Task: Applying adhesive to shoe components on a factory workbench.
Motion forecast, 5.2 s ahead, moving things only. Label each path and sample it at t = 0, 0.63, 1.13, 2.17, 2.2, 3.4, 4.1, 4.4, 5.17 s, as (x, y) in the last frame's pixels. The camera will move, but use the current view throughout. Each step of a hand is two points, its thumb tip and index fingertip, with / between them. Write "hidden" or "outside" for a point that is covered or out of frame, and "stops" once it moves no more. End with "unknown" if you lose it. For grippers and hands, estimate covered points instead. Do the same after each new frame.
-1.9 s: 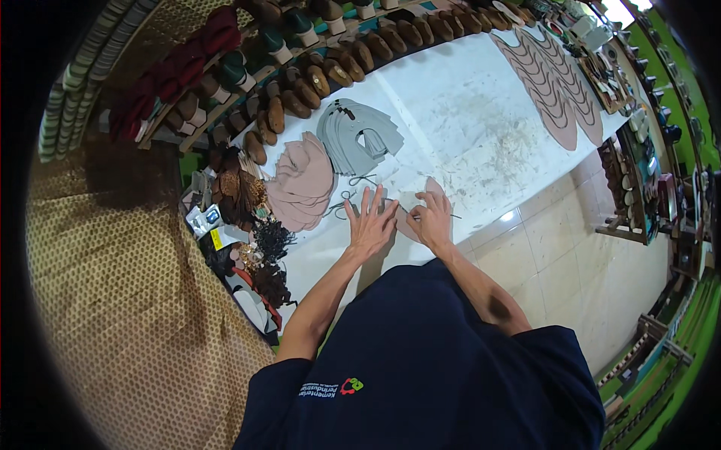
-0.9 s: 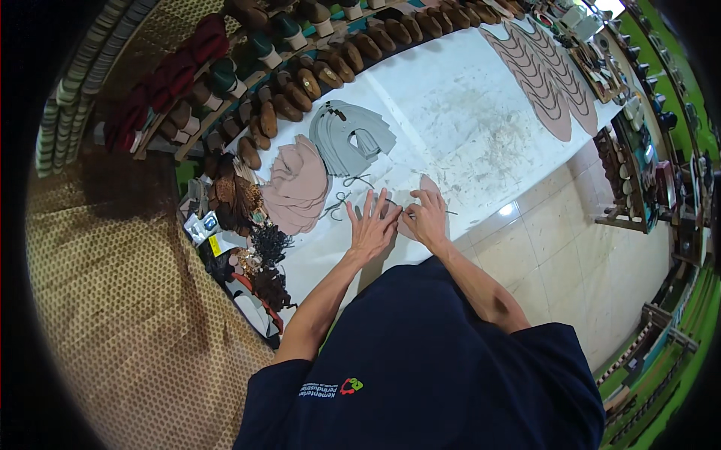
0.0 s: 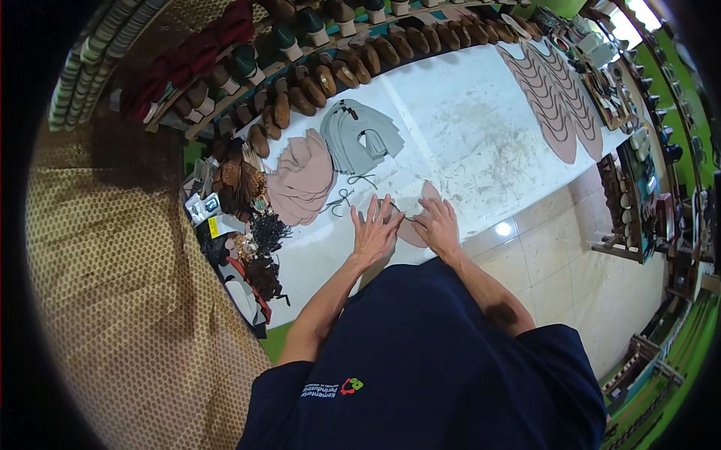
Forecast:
pink U-shaped shoe upper: (410, 232) (410, 232) (411, 231) (417, 232) (418, 233) (423, 231) stops
left hand: (394, 229)/(404, 213) (394, 229)/(404, 212) (393, 230)/(406, 215) (405, 234)/(411, 217) (405, 234)/(411, 217) (406, 234)/(410, 216) stops
right hand: (414, 224)/(415, 220) (417, 224)/(419, 222) (417, 221)/(419, 219) (420, 219)/(421, 212) (422, 219)/(424, 212) (432, 217)/(433, 208) (428, 212)/(429, 208) stops

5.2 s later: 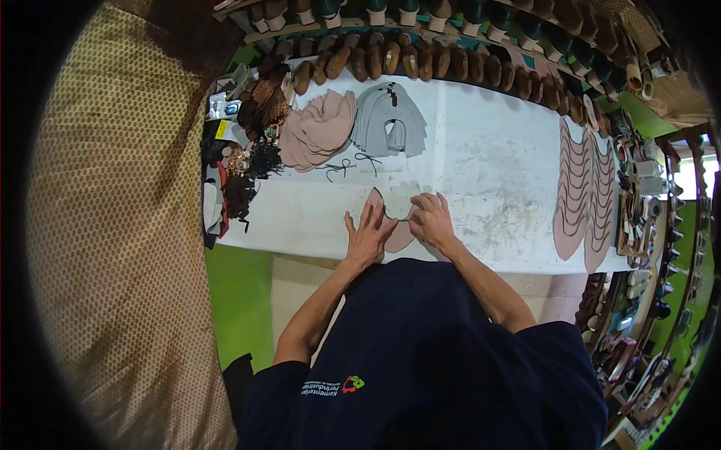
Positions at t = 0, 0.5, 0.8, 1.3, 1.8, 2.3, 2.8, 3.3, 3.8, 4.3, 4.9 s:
pink U-shaped shoe upper: (400, 236) (400, 237) (402, 235) (405, 233) (406, 231) (407, 231) (409, 228) (413, 225) stops
left hand: (382, 235)/(397, 220) (386, 233)/(398, 219) (385, 234)/(400, 219) (404, 241)/(402, 220) stops
right hand: (413, 223)/(416, 220) (414, 221)/(415, 218) (414, 220)/(414, 217) (414, 223)/(418, 218) (418, 219)/(420, 216) (418, 216)/(422, 213) (419, 215)/(423, 211) (423, 208)/(426, 203) (421, 206)/(422, 200) stops

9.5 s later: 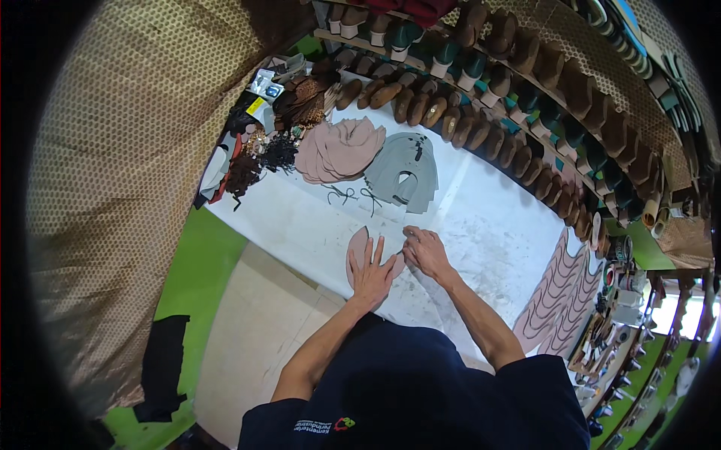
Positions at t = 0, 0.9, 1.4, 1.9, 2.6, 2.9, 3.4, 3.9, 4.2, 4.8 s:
pink U-shaped shoe upper: (394, 268) (393, 269) (372, 276) (367, 276) (360, 272) (359, 270) (360, 271) (359, 271) (358, 270) (363, 273)
thin dark trim strip: (394, 254) (393, 255) (378, 265) (375, 263) (371, 258) (370, 258) (372, 257) (371, 255) (369, 257) (374, 261)
left hand: (392, 272)/(396, 256) (389, 273)/(399, 254) (357, 275)/(354, 251) (354, 267)/(360, 251) (355, 257)/(367, 249) (354, 257)/(370, 251) (356, 257)/(370, 252) (354, 258)/(368, 253) (353, 258)/(369, 254) (352, 266)/(368, 255)
right hand: (406, 250)/(408, 246) (409, 254)/(411, 249) (407, 267)/(404, 252) (389, 277)/(389, 263) (368, 267)/(374, 263) (366, 260)/(373, 260) (367, 259)/(373, 259) (370, 258)/(376, 257) (368, 264)/(371, 260) (376, 281)/(382, 266)

